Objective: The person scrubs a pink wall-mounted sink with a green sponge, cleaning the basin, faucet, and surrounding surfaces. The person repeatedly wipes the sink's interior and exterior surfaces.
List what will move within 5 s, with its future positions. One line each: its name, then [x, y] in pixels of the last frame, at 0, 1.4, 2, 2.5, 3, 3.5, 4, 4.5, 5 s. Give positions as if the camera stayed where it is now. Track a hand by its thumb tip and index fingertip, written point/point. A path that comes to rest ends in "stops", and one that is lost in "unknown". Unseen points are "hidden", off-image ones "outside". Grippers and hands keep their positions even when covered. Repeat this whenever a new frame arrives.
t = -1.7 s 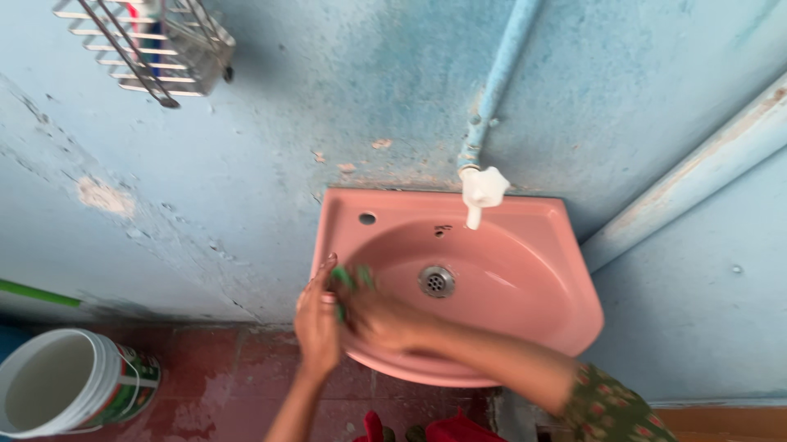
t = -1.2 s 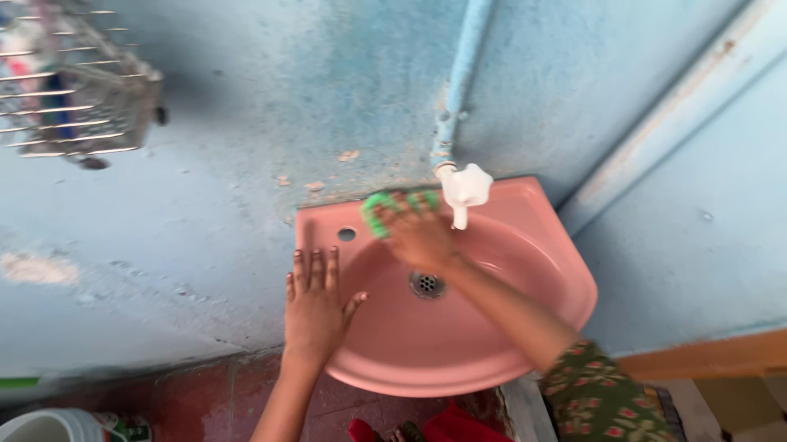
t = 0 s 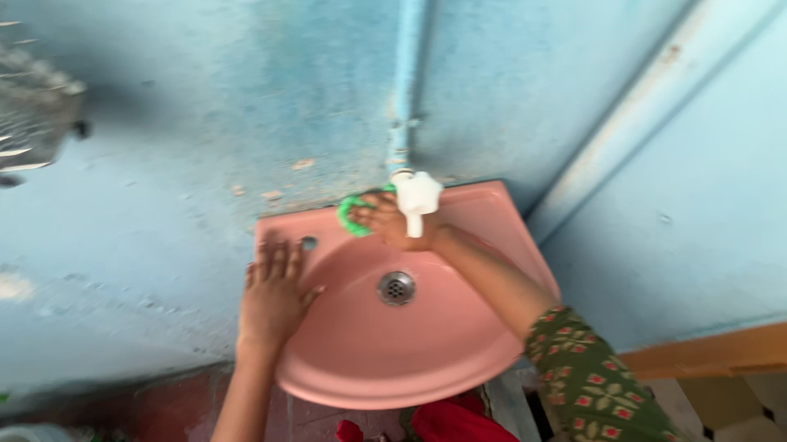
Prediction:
green scrubbing sponge: [359, 211] [500, 222] [289, 258] [497, 242] [324, 370] [505, 311] [334, 332] [365, 263] [461, 269]
left hand: [322, 284]/[292, 237] [312, 273]/[287, 238] [285, 258]/[250, 226] [310, 276]/[285, 234] [309, 273]/[284, 233] [434, 384]/[428, 379] [312, 333]/[311, 303] [320, 313]/[314, 286] [310, 307]/[303, 275]
right hand: [374, 232]/[353, 214] [471, 235]/[485, 204] [297, 272]/[282, 247] [495, 247]/[483, 215] [319, 383]/[324, 365] [496, 321]/[493, 313] [336, 344]/[334, 323] [388, 266]/[360, 269] [471, 289]/[445, 263]

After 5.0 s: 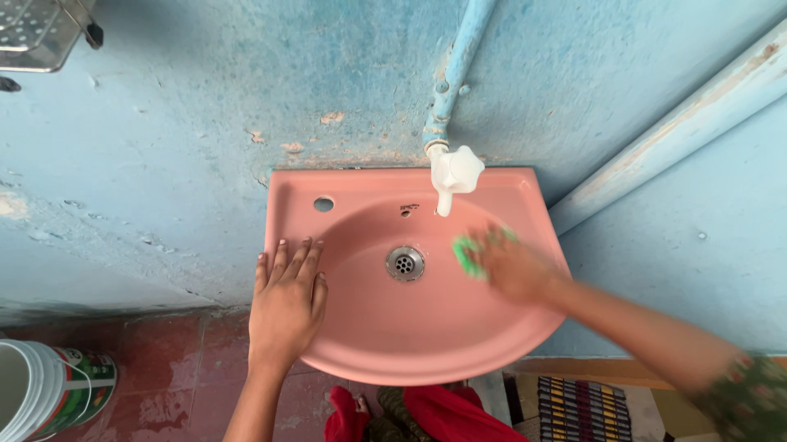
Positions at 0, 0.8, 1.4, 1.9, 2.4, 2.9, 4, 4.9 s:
green scrubbing sponge: [475, 252] [442, 292] [391, 220] [411, 208] [325, 291] [479, 228] [335, 281] [536, 286]
left hand: [318, 276]/[314, 242] [307, 268]/[304, 234] [277, 282]/[269, 232] [285, 280]/[281, 233] [276, 282]/[281, 237] [291, 276]/[295, 242] [315, 265]/[300, 230] [498, 362]/[475, 337]
right hand: [483, 274]/[458, 244] [449, 320]/[438, 286] [393, 191]/[388, 218] [389, 181]/[378, 202] [316, 316]/[325, 301] [490, 253]/[465, 233] [354, 305]/[337, 269] [530, 314]/[520, 290]

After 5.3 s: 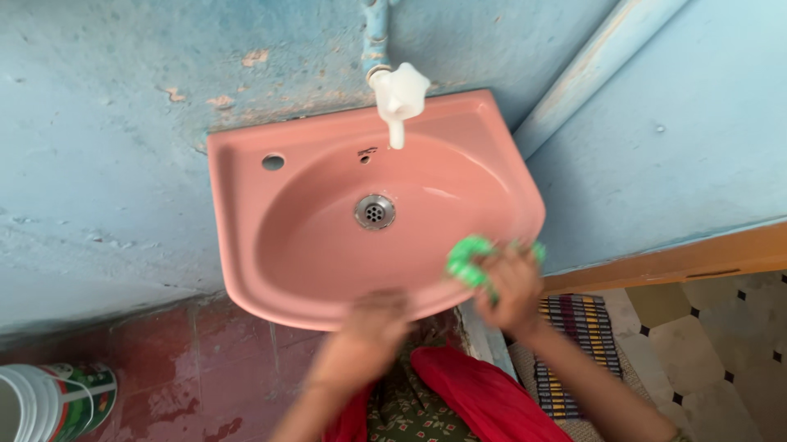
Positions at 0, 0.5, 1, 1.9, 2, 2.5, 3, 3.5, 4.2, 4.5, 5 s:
green scrubbing sponge: [480, 262] [347, 309] [501, 167] [222, 139] [228, 166] [218, 184] [222, 209] [286, 171] [339, 212] [318, 201] [235, 209]
left hand: [394, 330]/[396, 303] [296, 328]/[293, 300] [500, 283]/[504, 241] [253, 206]/[208, 176] [248, 213]/[205, 189] [264, 252]/[205, 233] [244, 294]/[181, 274] [298, 265]/[248, 235] [324, 214]/[314, 191] [318, 211]/[285, 174] [236, 234]/[208, 211]
right hand: [478, 281]/[471, 258] [345, 346]/[347, 306] [491, 190]/[491, 164] [226, 170]/[205, 135] [239, 199]/[206, 162] [227, 217]/[205, 197] [213, 209]/[208, 190] [288, 178]/[259, 153] [406, 173]/[388, 182] [346, 194]/[318, 176] [259, 219]/[226, 182]

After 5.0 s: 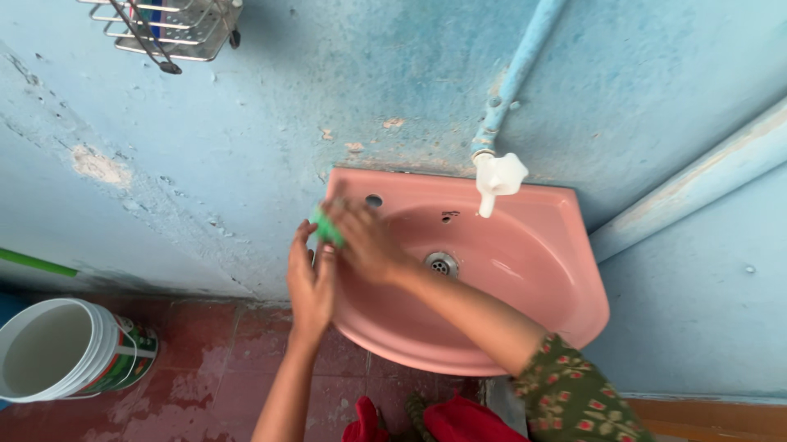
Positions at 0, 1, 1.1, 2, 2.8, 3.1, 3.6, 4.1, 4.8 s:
green scrubbing sponge: [327, 226] [340, 199] [327, 198] [360, 325] [443, 373] [446, 369] [548, 316] [551, 241] [528, 199]
left hand: [328, 247]/[311, 222] [327, 247]/[320, 218] [319, 247]/[318, 216] [357, 303]/[356, 295] [399, 369]/[411, 341] [387, 372]/[380, 323] [561, 379]/[526, 338] [393, 343]/[381, 307] [381, 323]/[374, 285]
right hand: [341, 240]/[328, 203] [351, 213]/[343, 184] [334, 213]/[327, 185] [364, 345]/[369, 306] [433, 388]/[443, 362] [409, 399]/[415, 376] [544, 317]/[539, 301] [542, 250]/[560, 221] [516, 207]/[527, 194]

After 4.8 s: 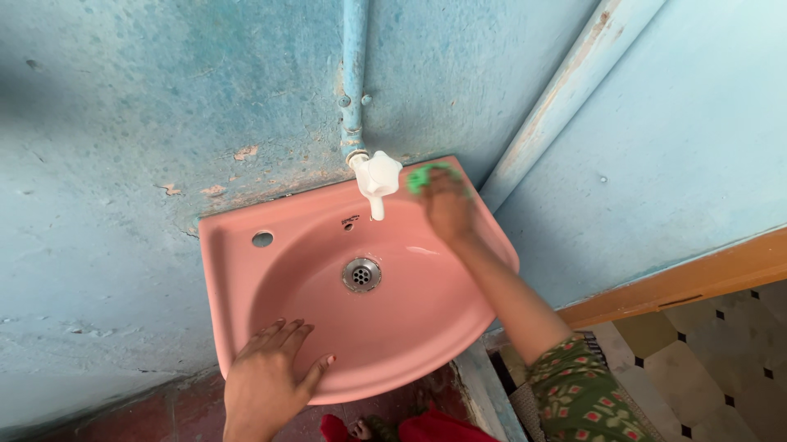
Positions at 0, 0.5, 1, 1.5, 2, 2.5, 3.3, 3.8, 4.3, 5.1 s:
green scrubbing sponge: [428, 179] [421, 185] [243, 240] [419, 174] [233, 268] [273, 239] [424, 238] [348, 238] [316, 367] [365, 257]
left hand: [326, 357]/[308, 321] [294, 325]/[262, 295] [283, 317]/[242, 292] [275, 316]/[237, 294] [259, 319]/[217, 290] [268, 315]/[251, 285] [320, 312]/[293, 281] [321, 313]/[283, 265] [318, 296]/[287, 256] [322, 293]/[290, 256]
right hand: [420, 190]/[426, 175] [419, 201]/[426, 181] [260, 254]/[249, 228] [413, 194]/[417, 173] [253, 285]/[239, 259] [288, 261]/[279, 244] [433, 249]/[416, 250] [369, 250]/[352, 254] [352, 375]/[327, 353] [370, 291]/[357, 267]

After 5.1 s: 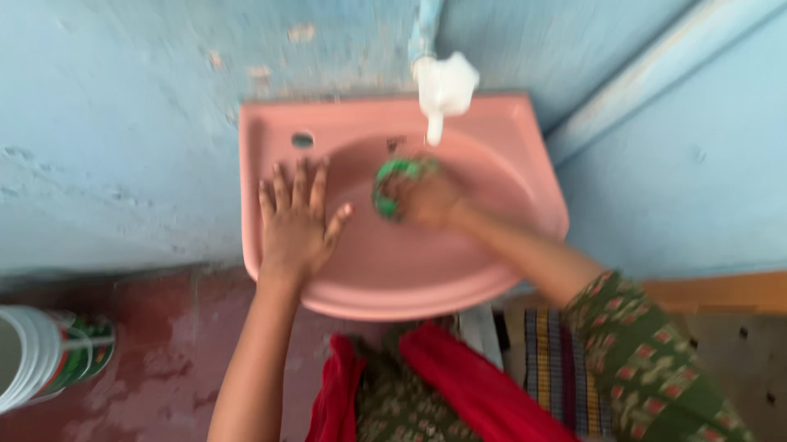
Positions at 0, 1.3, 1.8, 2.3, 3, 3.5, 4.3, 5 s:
green scrubbing sponge: [396, 185] [318, 259] [520, 242] [291, 294] [536, 260] [474, 286] [547, 255] [451, 295]
left hand: [350, 210]/[321, 164] [332, 185]/[317, 145] [445, 290]/[411, 280] [277, 247]/[297, 243] [503, 284]/[486, 261] [406, 284]/[397, 269] [474, 315]/[444, 282] [410, 290]/[409, 266]
right hand: [395, 222]/[386, 194] [316, 276]/[309, 254] [519, 266]/[507, 241] [274, 353]/[271, 312] [538, 271]/[522, 253] [459, 302]/[466, 275] [548, 257]/[546, 229] [433, 307]/[450, 271]

